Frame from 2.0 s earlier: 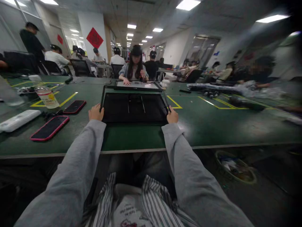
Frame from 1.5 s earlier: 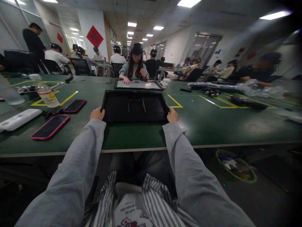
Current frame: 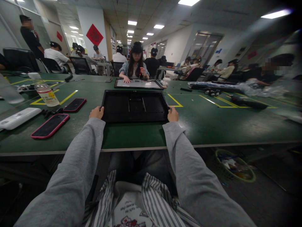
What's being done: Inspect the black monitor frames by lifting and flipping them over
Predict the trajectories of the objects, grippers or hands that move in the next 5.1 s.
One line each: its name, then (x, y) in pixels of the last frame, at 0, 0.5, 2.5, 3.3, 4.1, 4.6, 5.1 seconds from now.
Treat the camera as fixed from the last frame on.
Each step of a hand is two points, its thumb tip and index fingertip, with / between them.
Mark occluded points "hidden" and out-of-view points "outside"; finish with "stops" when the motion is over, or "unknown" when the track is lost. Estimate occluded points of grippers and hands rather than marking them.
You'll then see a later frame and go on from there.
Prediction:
black monitor bezel frame: (135, 105) (136, 106) (136, 107) (136, 99) (136, 106) stops
right hand: (170, 111)/(169, 107) (172, 109)/(170, 107) (170, 112)/(170, 107) (176, 106)/(177, 99) (170, 111)/(170, 107) stops

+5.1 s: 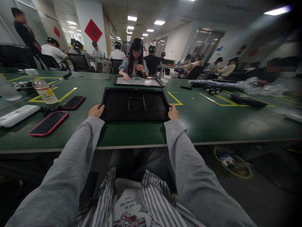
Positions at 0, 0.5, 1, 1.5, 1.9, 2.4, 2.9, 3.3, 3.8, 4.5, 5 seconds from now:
black monitor bezel frame: (135, 103) (136, 104) (136, 103) (136, 104) (135, 103) (135, 100) (134, 103) (134, 104) (134, 104) (135, 93) (134, 102)
left hand: (104, 106)/(102, 107) (104, 106)/(102, 106) (105, 106)/(101, 104) (104, 106)/(102, 104) (103, 106)/(101, 104) (102, 104)/(100, 101) (102, 106)/(100, 104) (102, 106)/(100, 104) (102, 106)/(101, 105) (97, 99)/(95, 94) (101, 105)/(102, 103)
right hand: (171, 109)/(171, 105) (171, 108)/(170, 105) (170, 109)/(170, 105) (169, 109)/(170, 105) (169, 109)/(170, 104) (170, 107)/(171, 102) (169, 109)/(170, 104) (168, 109)/(169, 105) (168, 110)/(169, 104) (174, 103)/(176, 96) (168, 108)/(169, 103)

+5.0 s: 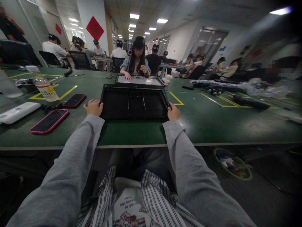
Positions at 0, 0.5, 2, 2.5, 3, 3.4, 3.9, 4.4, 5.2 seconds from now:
black monitor bezel frame: (135, 102) (135, 103) (143, 103) (156, 101) (137, 102) (133, 102) (133, 88) (134, 99) (133, 102)
black monitor back cover: (135, 104) (135, 104) (143, 103) (156, 101) (137, 103) (133, 102) stops
right hand: (170, 108)/(170, 103) (169, 109)/(170, 104) (173, 107)/(171, 105) (168, 109)/(168, 105) (171, 109)/(173, 105) (168, 109)/(168, 104) (175, 103)/(176, 95) (169, 108)/(169, 102) (167, 109)/(168, 104)

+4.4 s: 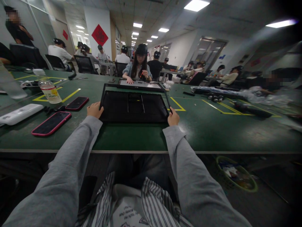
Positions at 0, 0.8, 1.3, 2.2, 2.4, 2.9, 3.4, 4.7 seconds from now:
black monitor bezel frame: (135, 103) (134, 106) (134, 106) (135, 106) (138, 107) (138, 107) (138, 108) (140, 96)
left hand: (103, 107)/(103, 102) (102, 108)/(100, 105) (102, 109)/(100, 105) (103, 108)/(100, 106) (107, 110)/(104, 106) (106, 109)/(104, 106) (106, 109)/(103, 106) (103, 103)/(100, 95)
right hand: (170, 113)/(170, 108) (168, 114)/(169, 109) (168, 114)/(169, 110) (169, 114)/(169, 110) (172, 115)/(172, 111) (172, 114)/(173, 112) (172, 115)/(173, 112) (179, 110)/(183, 101)

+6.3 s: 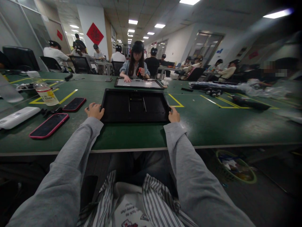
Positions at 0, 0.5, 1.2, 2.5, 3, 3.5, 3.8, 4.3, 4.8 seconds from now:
black monitor bezel frame: (136, 105) (136, 105) (136, 105) (136, 105) (136, 105) (136, 105) (136, 105) (136, 105) (137, 95)
right hand: (170, 112)/(171, 107) (170, 111)/(171, 106) (172, 111)/(170, 106) (171, 111)/(170, 107) (171, 111)/(170, 107) (170, 112)/(170, 107) (170, 112)/(170, 107) (170, 112)/(170, 107) (175, 107)/(178, 98)

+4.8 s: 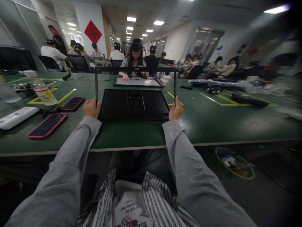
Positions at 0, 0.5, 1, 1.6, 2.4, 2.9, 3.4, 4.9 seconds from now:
black monitor bezel frame: (135, 94) (134, 101) stops
left hand: (99, 103)/(97, 99) (101, 106)/(100, 104) (103, 108)/(100, 106) stops
right hand: (174, 105)/(177, 96) (170, 109)/(172, 102) (170, 110)/(170, 105) stops

